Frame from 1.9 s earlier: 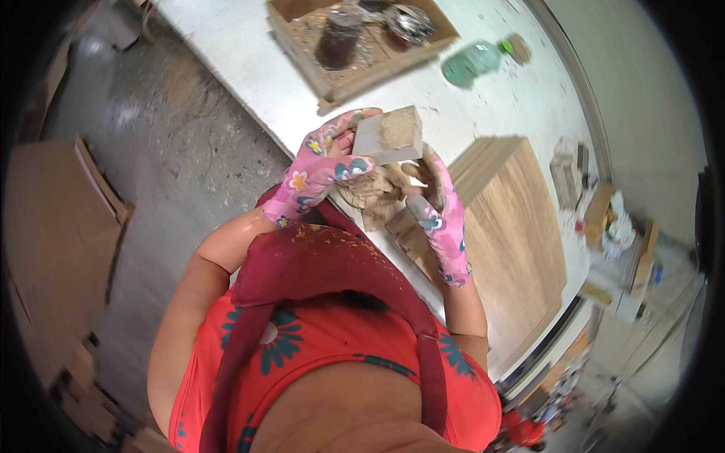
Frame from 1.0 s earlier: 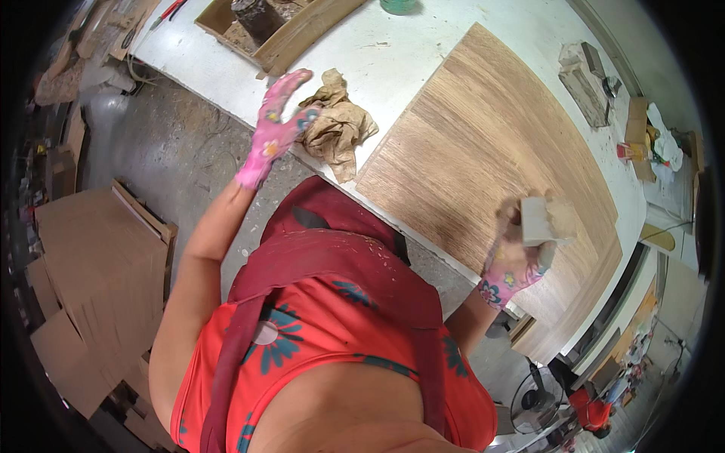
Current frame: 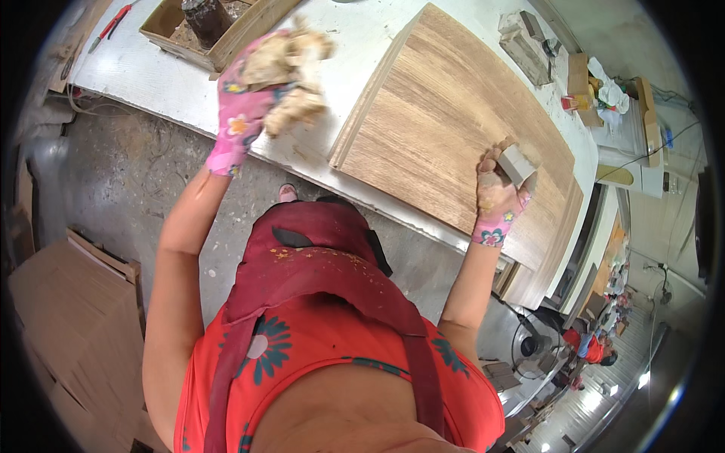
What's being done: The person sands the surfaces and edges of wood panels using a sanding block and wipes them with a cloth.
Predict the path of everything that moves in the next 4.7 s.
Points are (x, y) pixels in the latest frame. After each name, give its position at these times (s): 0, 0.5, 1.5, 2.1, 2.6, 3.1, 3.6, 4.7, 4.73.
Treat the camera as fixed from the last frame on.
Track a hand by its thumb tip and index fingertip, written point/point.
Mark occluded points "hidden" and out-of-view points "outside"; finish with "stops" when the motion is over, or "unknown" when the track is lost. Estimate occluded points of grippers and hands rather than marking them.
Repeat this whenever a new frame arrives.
grey sanding block: (519, 164) (497, 132) (394, 49) (495, 34) (477, 27) (476, 24) (479, 23) stops
crumpled beige cloth: (292, 75) (435, 206) (436, 218) (352, 153) (407, 27) (412, 36) (267, 214) (409, 13) (408, 14)
wood-grain panel: (453, 142) (450, 141) (457, 143) (457, 138) (442, 140) (437, 137) stops
left hand: (286, 80)/(281, 43) (441, 230)/(474, 223) (445, 241)/(464, 238) (346, 179)/(339, 114) (402, 23)/(400, 5) (398, 37)/(412, 14) (270, 210)/(274, 183) (406, 8)/outside (403, 13)/(391, 3)
right hand: (535, 173)/(515, 143) (492, 151)/(499, 113) (389, 64)/(405, 45) (496, 37)/(500, 38) (482, 31)/(487, 30) (483, 28)/(485, 23) (486, 30)/(487, 24) stops

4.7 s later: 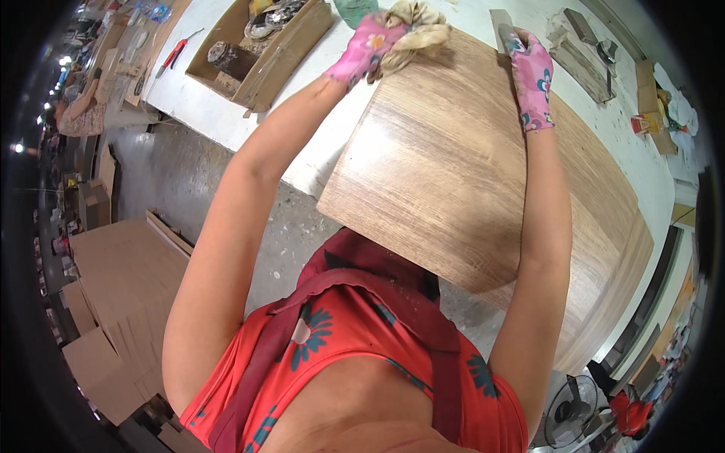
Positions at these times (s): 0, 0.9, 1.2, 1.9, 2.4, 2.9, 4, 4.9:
grey sanding block: (503, 29) (501, 29) (506, 29) (500, 29) (503, 29) (453, 8) (636, 191) (641, 214)
crumpled beige cloth: (412, 34) (340, 176) (345, 149) (351, 134) (420, 27) (395, 128) (384, 125) (485, 58)
wood-grain panel: (470, 170) (476, 172) (479, 172) (477, 168) (476, 167) (479, 170) (512, 190) (502, 194)
left hand: (407, 33)/(398, 24) (346, 173)/(347, 134) (363, 141)/(363, 106) (356, 127)/(364, 90) (419, 19)/(419, 4) (387, 128)/(407, 110) (372, 119)/(401, 101) (497, 56)/(506, 44)
right hand: (510, 33)/(514, 29) (505, 34)/(513, 31) (512, 31)/(517, 29) (508, 32)/(513, 29) (505, 31)/(513, 28) (447, 14)/(472, 12) (634, 186)/(640, 201) (638, 226)/(637, 223)

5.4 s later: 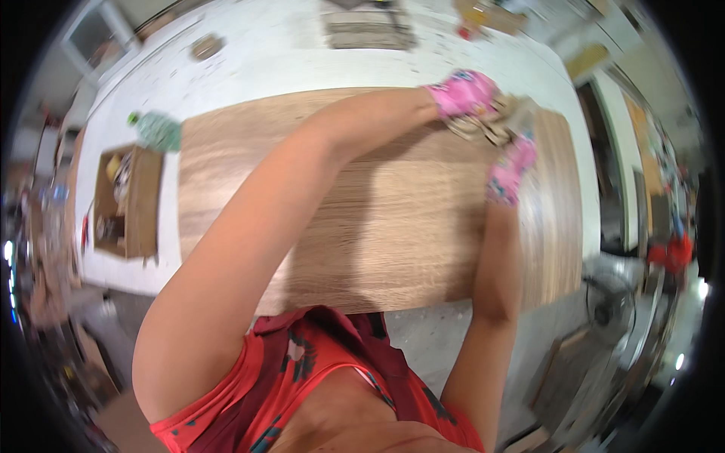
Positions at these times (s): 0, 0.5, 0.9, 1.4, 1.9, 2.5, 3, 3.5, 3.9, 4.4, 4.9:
grey sanding block: (523, 117) (517, 113) (515, 109) (513, 104) (487, 91) (519, 210) (527, 304) (506, 288) (382, 329) (377, 325) (254, 344)
crumpled beige cloth: (487, 119) (381, 116) (203, 159) (168, 156) (327, 161) (329, 148) (322, 148) (324, 139) (316, 137) (292, 181) (243, 241)
wood-grain panel: (362, 206) (357, 204) (340, 200) (342, 204) (362, 224) (367, 239) (365, 234) (366, 216) (361, 217) (334, 244) (322, 263)
left hand: (486, 116)/(488, 101) (377, 108)/(386, 90) (201, 158)/(200, 135) (185, 162)/(185, 140) (319, 159)/(337, 127) (313, 149)/(333, 119) (306, 146)/(323, 114) (313, 133)/(321, 101) (312, 130)/(316, 98) (304, 172)/(311, 138) (232, 234)/(234, 199)
right hand: (522, 129)/(519, 123) (527, 116)/(522, 109) (524, 116)/(520, 105) (512, 108)/(512, 100) (494, 99)/(502, 94) (519, 217)/(534, 207) (524, 309)/(538, 296) (493, 296)/(520, 287) (374, 342)/(412, 321) (363, 336)/(403, 318) (257, 358)/(257, 338)

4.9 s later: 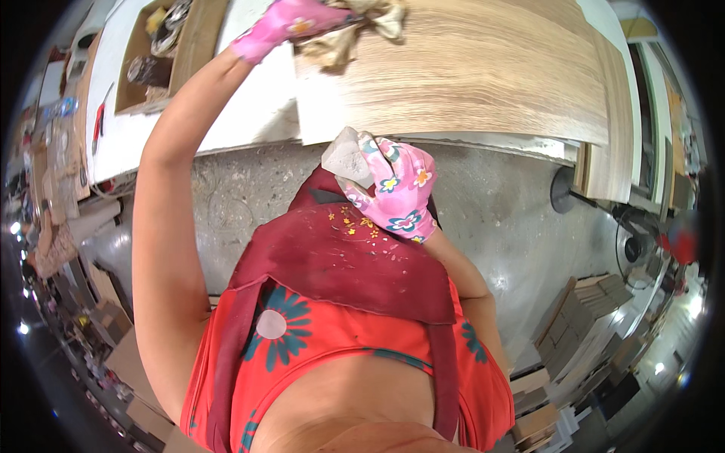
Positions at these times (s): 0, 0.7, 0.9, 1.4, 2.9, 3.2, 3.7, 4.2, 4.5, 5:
grey sanding block: (349, 157) (606, 169) (609, 118) (612, 137) (601, 96) (600, 95) (630, 170) (516, 95) (514, 98) (521, 92)
crumpled beige cloth: (357, 27) (351, 129) (377, 128) (546, 136) (229, 188) (366, 129) (571, 108) (567, 96) outside (582, 131)
wood-grain panel: (453, 57) (462, 39) (480, 34) (509, 61) (422, 54) (428, 27) (482, 54) (523, 45) (532, 46) (526, 42)
left hand: (346, 16)/outside (310, 149)/(400, 125) (334, 142)/(423, 131) (528, 124)/(571, 142) (206, 127)/(214, 81) (346, 140)/(402, 94) (576, 100)/(597, 100) (573, 85)/(593, 89) outside (590, 122)/(602, 127)
right hand: (346, 183)/(360, 143) (609, 171)/(617, 164) (611, 127)/(618, 121) (608, 133)/(611, 128) (604, 107)/(606, 97) (602, 108)/(606, 97) (635, 172)/(632, 151) (524, 114)/(512, 76) (524, 119)/(513, 79) (529, 116)/(515, 73)

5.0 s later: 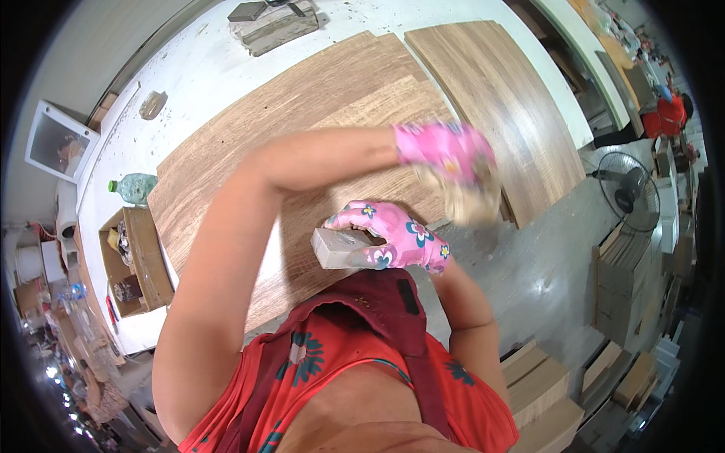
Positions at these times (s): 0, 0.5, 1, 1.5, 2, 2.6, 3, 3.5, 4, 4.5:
grey sanding block: (341, 248) (340, 250) (344, 249) (362, 229) (417, 104) (381, 107) (417, 66) (580, 2) (514, 139) (344, 117)
crumpled beige cloth: (467, 190) (390, 36) (463, 187) (327, 92) (174, 237) (152, 274) (125, 251) (108, 245) (169, 275) (274, 265)
wood-grain panel: (328, 187) (346, 160) (324, 192) (274, 203) (282, 210) (257, 224) (249, 217) (203, 124) (259, 197) (238, 228)
left hand: (471, 175)/(491, 165) (395, 33)/(394, 28) (472, 172)/(491, 162) (343, 88)/(352, 83) (157, 245)/(157, 235) (139, 279)/(145, 270) (113, 275)/(115, 260) (107, 242)/(96, 237) (159, 275)/(155, 266) (278, 268)/(275, 240)
right hand: (356, 267)/(333, 229) (364, 267)/(336, 224) (372, 269)/(336, 227) (370, 241)/(357, 213) (420, 104)/(421, 92) (385, 116)/(385, 102) (429, 62)/(417, 58) (610, 25)/outside (536, 145)/(518, 115) (337, 133)/(339, 82)

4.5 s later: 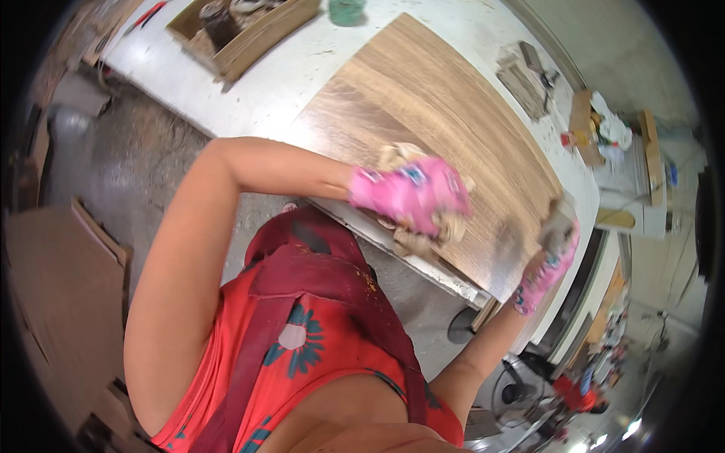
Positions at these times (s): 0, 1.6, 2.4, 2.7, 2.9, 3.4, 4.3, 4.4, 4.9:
grey sanding block: (558, 224) (401, 11) (556, 180) (562, 182) (556, 185) (518, 271) (465, 288) (436, 266) (278, 146)
crumpled beige cloth: (424, 206) (421, 201) (436, 217) (438, 217) (437, 219) (440, 222) (405, 103) (402, 105) (420, 116)
wood-grain panel: (431, 153) (441, 141) (479, 172) (486, 177) (488, 179) (493, 192) (448, 180) (445, 175) (441, 172)
left hand: (426, 213)/(448, 199) (434, 244)/(467, 230) (415, 233)/(464, 223) (414, 229)/(462, 219) (418, 226)/(462, 218) (427, 223)/(462, 217) (398, 92)/(436, 76) (399, 92)/(435, 76) (408, 101)/(443, 85)
right hand: (561, 232)/(567, 208) (397, 12)/(416, 19) (558, 180)/(563, 188) (564, 188)/(565, 190) (559, 191)/(562, 192) (517, 276)/(529, 273) (449, 287)/(478, 292) (419, 270)/(453, 272) (272, 163)/(292, 144)

